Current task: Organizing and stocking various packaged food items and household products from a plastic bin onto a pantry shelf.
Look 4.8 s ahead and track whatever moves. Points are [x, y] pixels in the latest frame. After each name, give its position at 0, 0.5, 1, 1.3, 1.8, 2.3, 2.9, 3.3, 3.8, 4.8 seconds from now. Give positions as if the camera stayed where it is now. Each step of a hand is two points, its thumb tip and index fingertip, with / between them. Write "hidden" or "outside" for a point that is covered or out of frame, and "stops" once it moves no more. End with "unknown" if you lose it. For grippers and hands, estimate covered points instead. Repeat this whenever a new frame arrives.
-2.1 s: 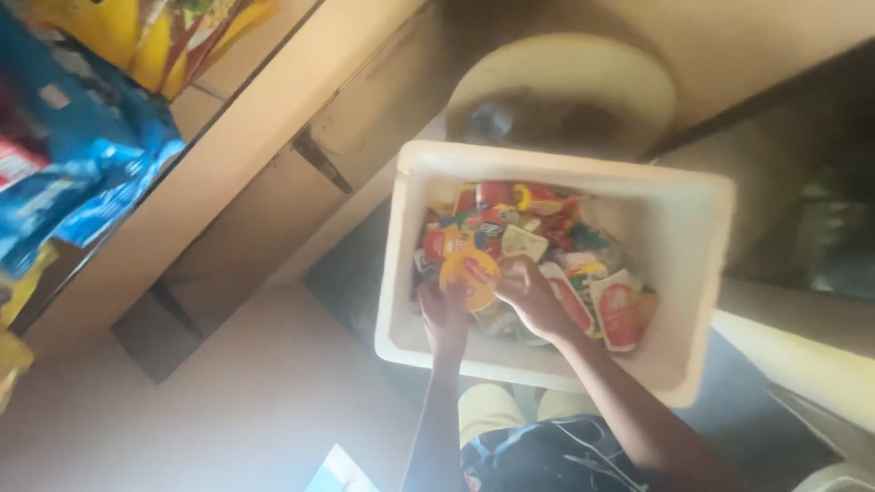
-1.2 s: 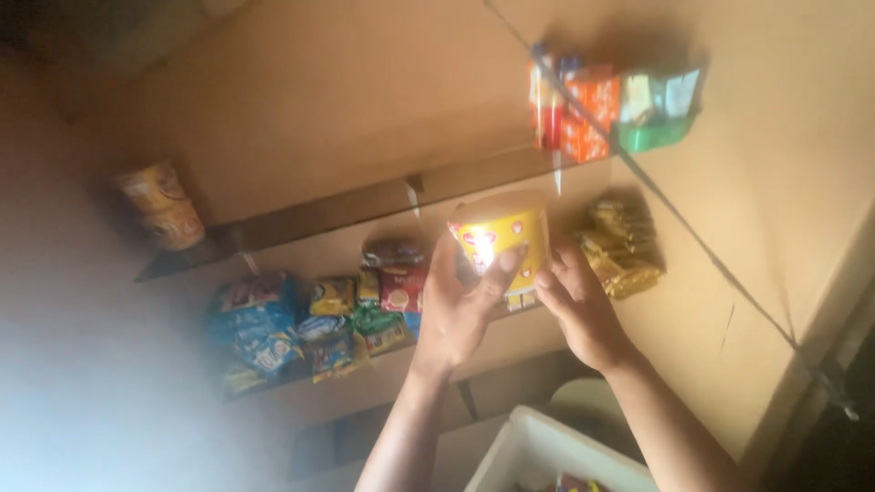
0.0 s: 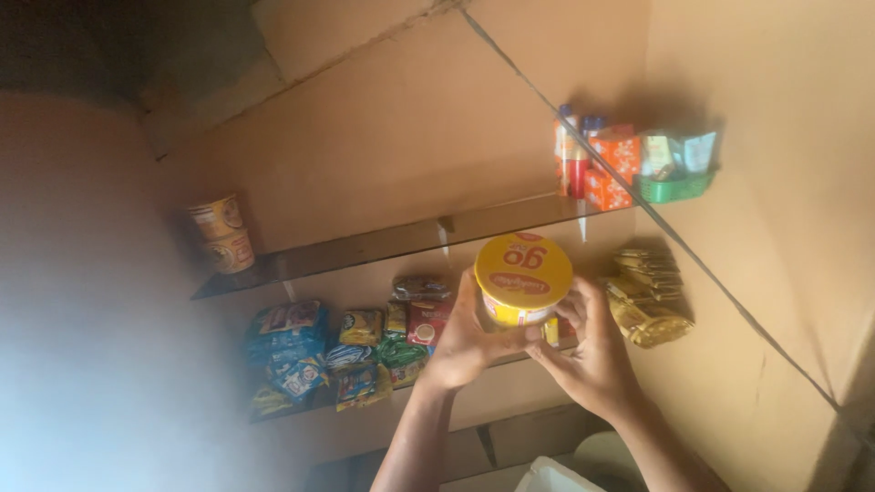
yellow instant noodle cup: [522, 280] [377, 235] [222, 153] [213, 159] [217, 159] [237, 156] [215, 154] [205, 170] stops
left hand: [538, 335]/[499, 260] [396, 267]/[344, 225] [233, 155]/[222, 145] [214, 151]/[208, 139] [177, 197]/[169, 181] unknown
right hand: [527, 340]/[557, 278] [396, 280]/[410, 229] [237, 164]/[250, 127] [229, 169]/[239, 143] [230, 168]/[239, 160] [249, 166]/[261, 163] [242, 171]/[251, 158] [362, 260]/[363, 237] outside outside

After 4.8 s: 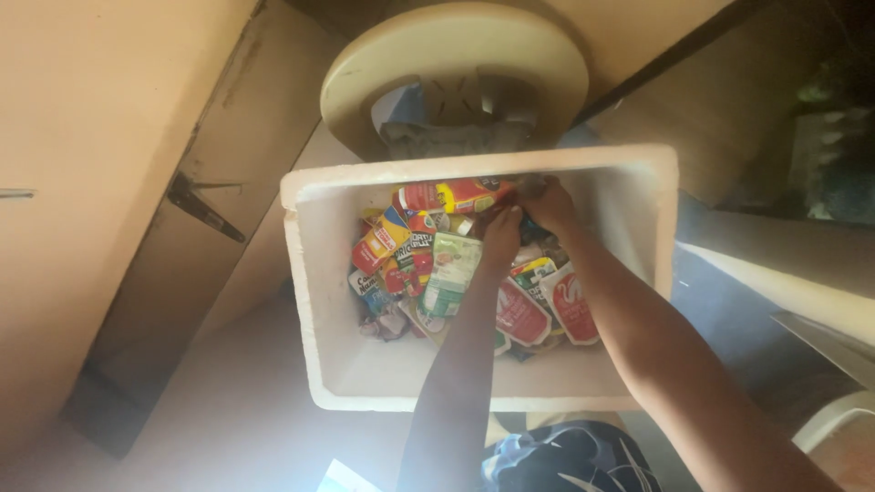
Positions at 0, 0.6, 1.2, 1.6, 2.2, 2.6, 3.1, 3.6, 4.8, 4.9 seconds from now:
yellow instant noodle cup: hidden [521, 217] [367, 357] outside hidden hidden hidden hidden hidden hidden
left hand: [516, 210]/[519, 207] [502, 250]/[490, 230] [361, 491]/[267, 397] unknown
right hand: [514, 193]/[535, 184] [510, 243]/[545, 212] [383, 433]/[367, 343] outside unknown

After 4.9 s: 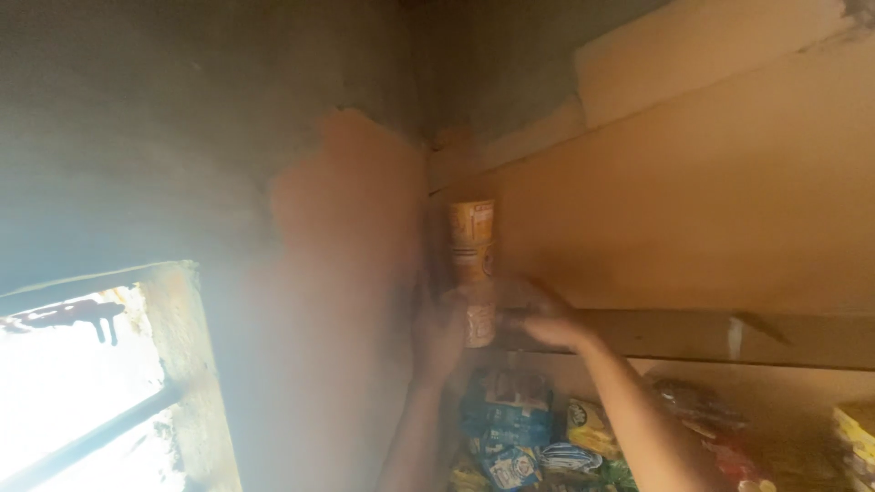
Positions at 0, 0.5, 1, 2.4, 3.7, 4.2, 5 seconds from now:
yellow instant noodle cup: [472, 221] [471, 224] [471, 223] [453, 261] stops
left hand: [465, 295]/[430, 270] [456, 212]/[439, 197] [461, 214]/[451, 213] [497, 295]/[483, 278] outside outside outside
right hand: [492, 324]/[491, 299] [476, 243]/[495, 224] [463, 227]/[483, 224] [507, 310]/[528, 274] outside outside outside

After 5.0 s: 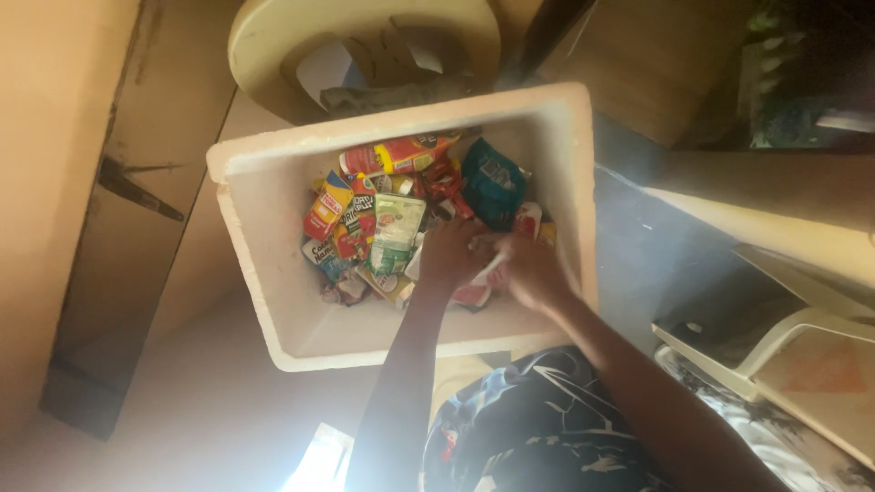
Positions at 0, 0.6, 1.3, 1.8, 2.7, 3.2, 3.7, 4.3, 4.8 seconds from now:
teal candy bag: [492, 183] [475, 191] [413, 337] hidden hidden hidden hidden hidden hidden
red and white sauce pouch: [462, 277] [449, 267] [459, 437] outside hidden hidden hidden hidden hidden
red and white sauce pouch: [503, 262] hidden hidden outside hidden hidden hidden hidden hidden
left hand: [487, 240]/[482, 230] [481, 249]/[474, 234] [390, 312]/[398, 280] unknown
right hand: [505, 254]/[497, 246] [476, 220]/[492, 178] [470, 331]/[477, 281] unknown

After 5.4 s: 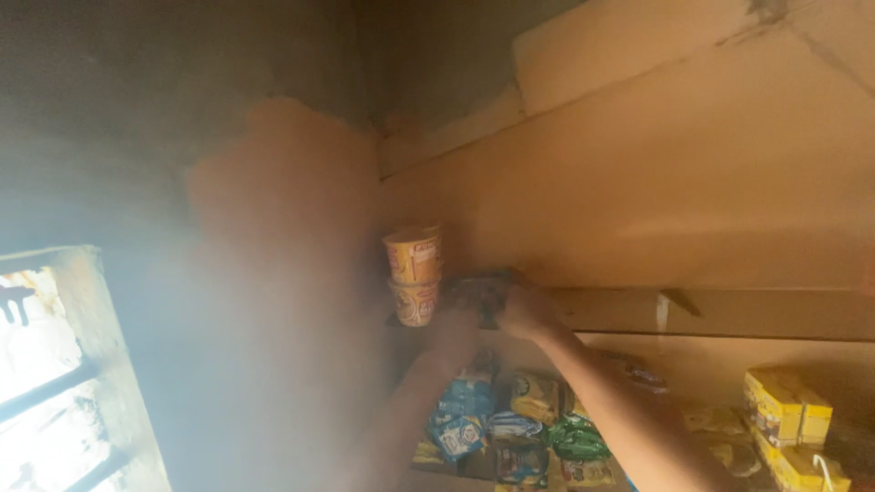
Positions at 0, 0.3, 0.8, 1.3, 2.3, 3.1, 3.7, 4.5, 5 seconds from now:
teal candy bag: [479, 297] [475, 300] [476, 306] [494, 306] stops
left hand: [473, 322]/[476, 299] [476, 325]/[477, 298] [478, 332]/[474, 301] [575, 416]/[574, 399] outside outside outside outside outside
right hand: [487, 296]/[484, 285] [486, 299]/[486, 296] [493, 299]/[493, 297] [577, 405]/[574, 392] outside outside outside outside outside

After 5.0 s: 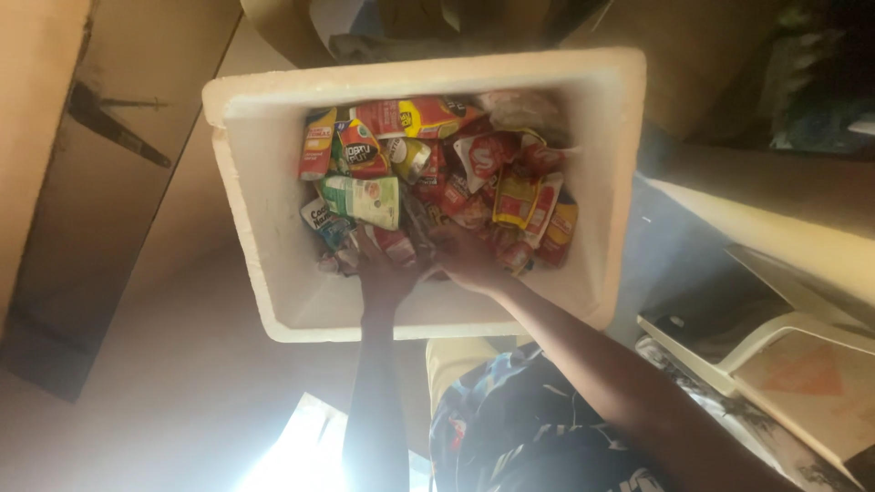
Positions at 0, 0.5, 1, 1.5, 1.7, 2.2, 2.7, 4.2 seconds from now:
clear Ajinomoto seasoning bag: [521, 111] [507, 111] [484, 224] outside hidden hidden hidden hidden
left hand: [431, 253]/[360, 221] [424, 257]/[366, 222] [440, 260]/[402, 233] outside unknown
right hand: [431, 250]/[425, 245] [515, 133]/[529, 101] [525, 220]/[525, 222] outside/[309, 404] unknown

